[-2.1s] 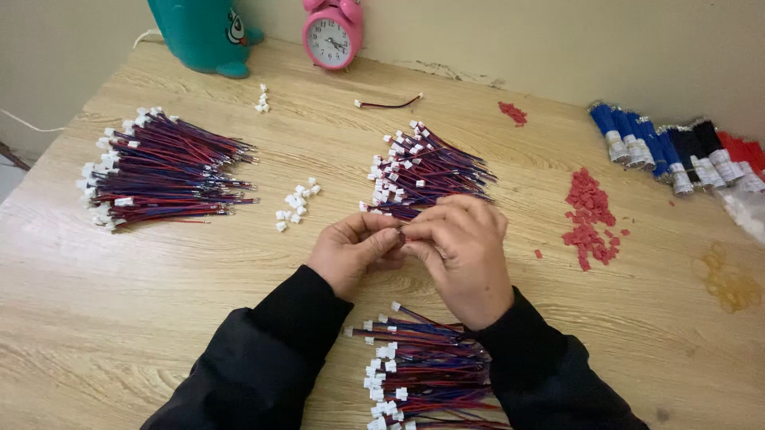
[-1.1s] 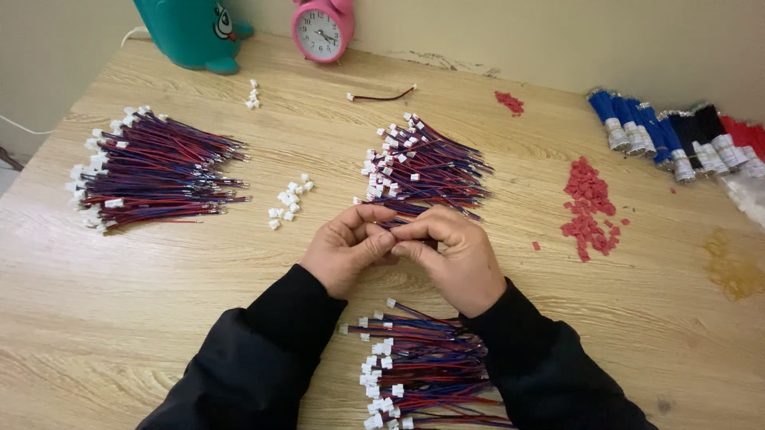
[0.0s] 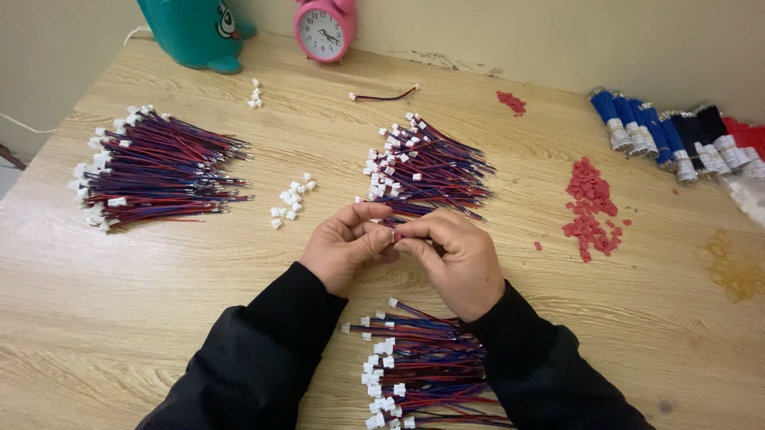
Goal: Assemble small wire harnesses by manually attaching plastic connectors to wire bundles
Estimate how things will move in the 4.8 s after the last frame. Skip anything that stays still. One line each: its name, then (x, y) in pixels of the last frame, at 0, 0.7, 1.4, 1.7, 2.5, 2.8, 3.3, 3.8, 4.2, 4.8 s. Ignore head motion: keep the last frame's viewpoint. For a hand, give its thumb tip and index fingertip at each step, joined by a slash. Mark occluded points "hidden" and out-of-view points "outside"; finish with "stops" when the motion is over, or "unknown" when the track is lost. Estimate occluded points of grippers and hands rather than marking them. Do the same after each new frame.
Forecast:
wire harness with white connector: (406, 240) (408, 240) (409, 240) (413, 241) (409, 244) (412, 247) (410, 308) (419, 309) stops
left hand: (390, 232)/(387, 212) (391, 235)/(388, 216) (387, 230)/(385, 213) (389, 233)/(388, 215) (395, 241)/(395, 219) (403, 247)/(403, 228) (391, 226)/(388, 201) (396, 249)/(400, 237) (378, 227)/(382, 218) (385, 234)/(385, 224)
right hand: (395, 237)/(395, 228) (398, 237)/(397, 233) (396, 236)/(395, 228) (398, 236)/(398, 228) (398, 246)/(397, 234) (395, 250)/(397, 241) (403, 311)/(408, 297) (420, 278)/(421, 262) (461, 297)/(455, 266) (463, 308)/(464, 263)

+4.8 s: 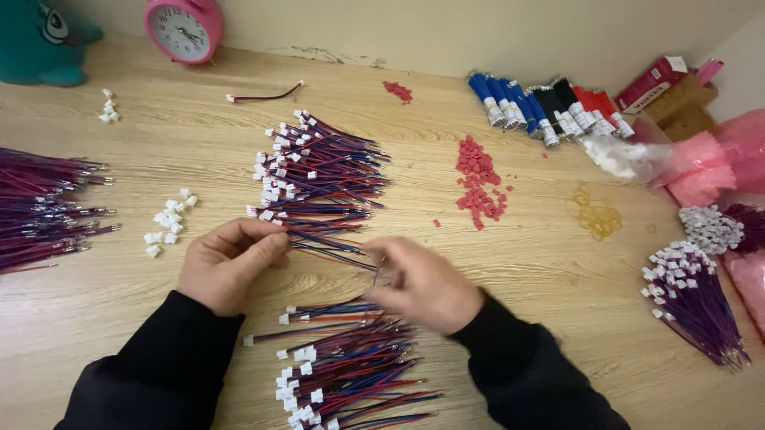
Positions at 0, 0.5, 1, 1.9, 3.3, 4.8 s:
wire harness with white connector: (329, 248) (328, 250) (329, 240) (302, 236) (302, 243) (307, 244)
small red plastic clip: (436, 222) (431, 224) (369, 216) (274, 234) (280, 245) (287, 244)
left hand: (283, 239)/(282, 229) (290, 239)/(290, 228) (290, 233)/(289, 223) (271, 224)/(271, 208) (282, 235)/(278, 211) (282, 232)/(281, 208)
right hand: (371, 296)/(366, 253) (431, 223)/(438, 221) (375, 228)/(372, 216) (281, 239)/(274, 229) (284, 245)/(275, 237) (283, 247)/(284, 235)

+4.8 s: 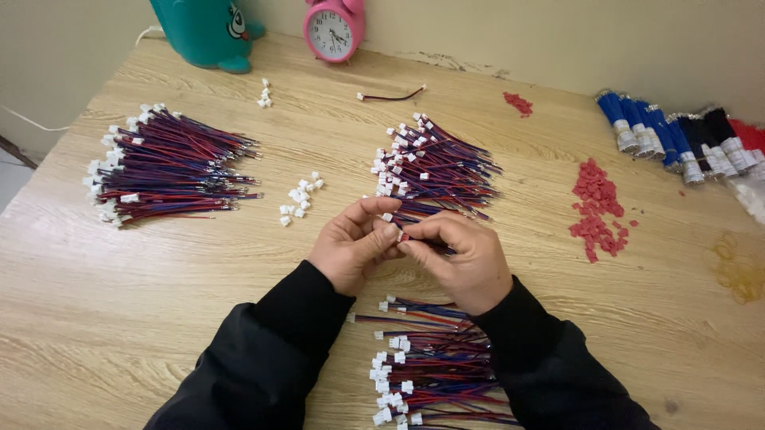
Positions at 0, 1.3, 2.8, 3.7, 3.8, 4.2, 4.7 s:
wire harness with white connector: (421, 241) (419, 240) (417, 253) (405, 307) (407, 305) (409, 301) (430, 286)
left hand: (398, 226)/(398, 203) (394, 223)/(395, 211) (402, 248)/(408, 226) (396, 231)/(398, 206) (391, 238)/(392, 218) (398, 305)/(389, 280) (388, 303)/(388, 285)
right hand: (403, 240)/(406, 230) (403, 236)/(403, 228) (405, 253)/(400, 250) (390, 321)/(399, 311) (407, 308)/(412, 297) (411, 302)/(412, 296) (418, 291)/(414, 282)

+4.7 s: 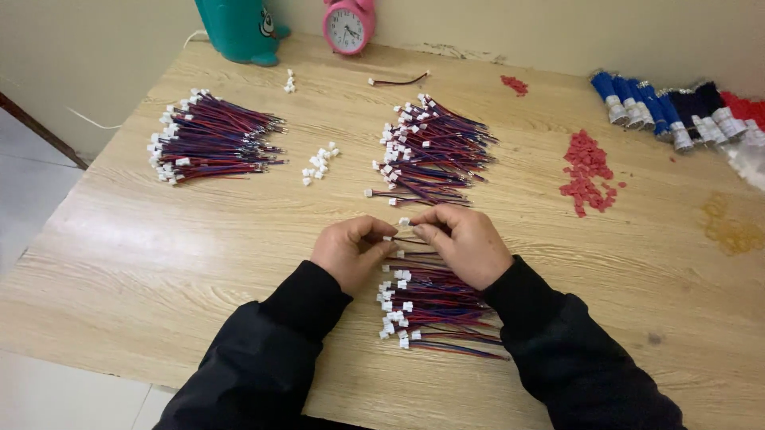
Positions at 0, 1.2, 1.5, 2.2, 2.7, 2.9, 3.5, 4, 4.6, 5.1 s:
wire harness with white connector: (412, 241) (435, 192) (428, 189) (433, 195) (432, 199) (432, 198) (407, 181) stops
small red plastic clip: hidden hidden hidden (544, 186) (540, 186) (517, 184) (409, 174) (399, 173) (396, 176) (399, 183)
left hand: (394, 248)/(394, 233) (427, 185)/(428, 175) (397, 186)/(396, 173) (400, 190)/(403, 178) (400, 190)/(403, 179) (401, 188)/(402, 178) (394, 182)/(398, 173) (392, 180)/(391, 167) stops
right hand: (418, 228)/(414, 222) (437, 190)/(430, 186) (551, 188)/(545, 178) (565, 184)/(558, 175) (540, 187)/(547, 187) (540, 176)/(543, 175) (407, 185)/(404, 161) (403, 179)/(400, 170) (398, 177)/(390, 169) (397, 180)/(393, 172)

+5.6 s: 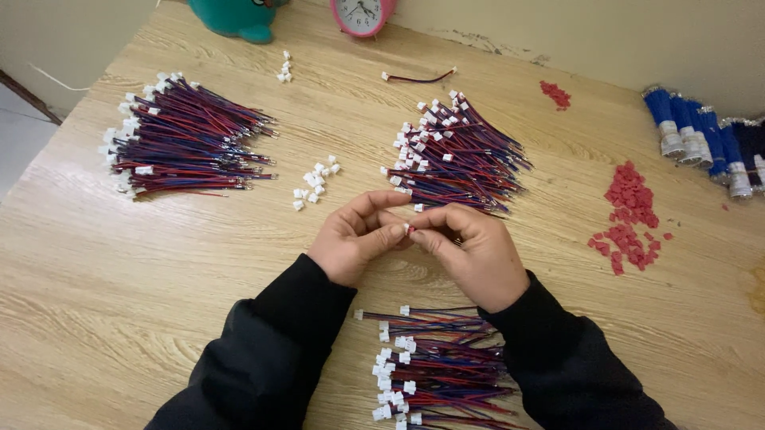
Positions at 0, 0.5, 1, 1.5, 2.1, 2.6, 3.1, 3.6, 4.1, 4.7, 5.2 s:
wire harness with white connector: (424, 232) (425, 244) (426, 236) (424, 230) (430, 283) (426, 306) stops
wire harness with white connector: hidden hidden hidden hidden hidden (452, 244) (454, 246) (453, 249) (451, 248) (454, 238) (425, 229)
small red plastic clip: hidden hidden hidden hidden hidden hidden (579, 244) (580, 241) (581, 238) (529, 234) (423, 230)
left hand: (406, 229)/(406, 198) (413, 242)/(421, 211) (411, 236)/(414, 199) (411, 227)/(417, 202) (420, 233)/(426, 216) (410, 235)/(414, 223) (414, 236)/(416, 225) (411, 234)/(415, 224) (412, 234)/(416, 223) (408, 225)/(415, 214) (407, 224)/(407, 203)
right hand: (414, 232)/(409, 222) (414, 244)/(411, 238) (416, 236)/(410, 231) (419, 230)/(411, 221) (432, 281)/(446, 278) (585, 247)/(580, 235) (586, 254)/(583, 244) (583, 238)/(593, 244) (581, 241)/(589, 237) (541, 229)/(536, 224) (422, 240)/(418, 217)

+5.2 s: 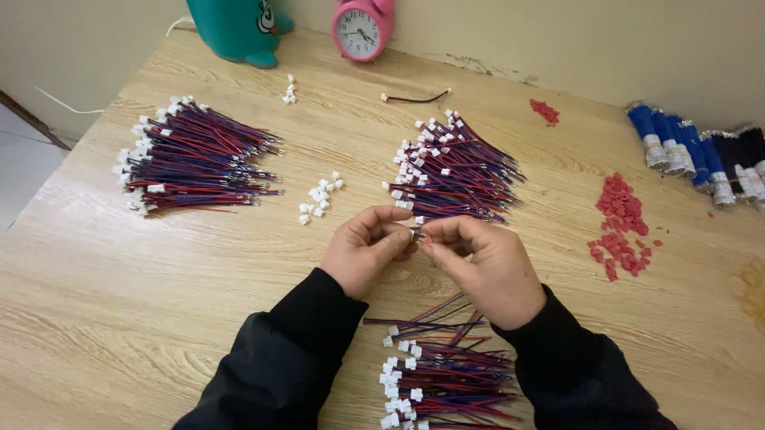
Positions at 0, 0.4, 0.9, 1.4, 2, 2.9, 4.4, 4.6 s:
wire harness with white connector: (428, 239) (424, 238) (425, 238) (424, 239) (426, 245) (433, 241) (441, 334) (441, 334)
left hand: (410, 234)/(410, 215) (403, 229)/(401, 210) (403, 231)/(402, 210) (408, 235)/(409, 213) (415, 246)/(413, 212) (417, 245)/(415, 212) (410, 250)/(421, 238) (410, 252)/(420, 237)
right hand: (426, 248)/(422, 226) (413, 242)/(413, 230) (412, 237)/(411, 224) (412, 240)/(408, 227) (418, 244)/(414, 236) (441, 250)/(440, 240) (599, 242)/(607, 238) (590, 242)/(593, 241)

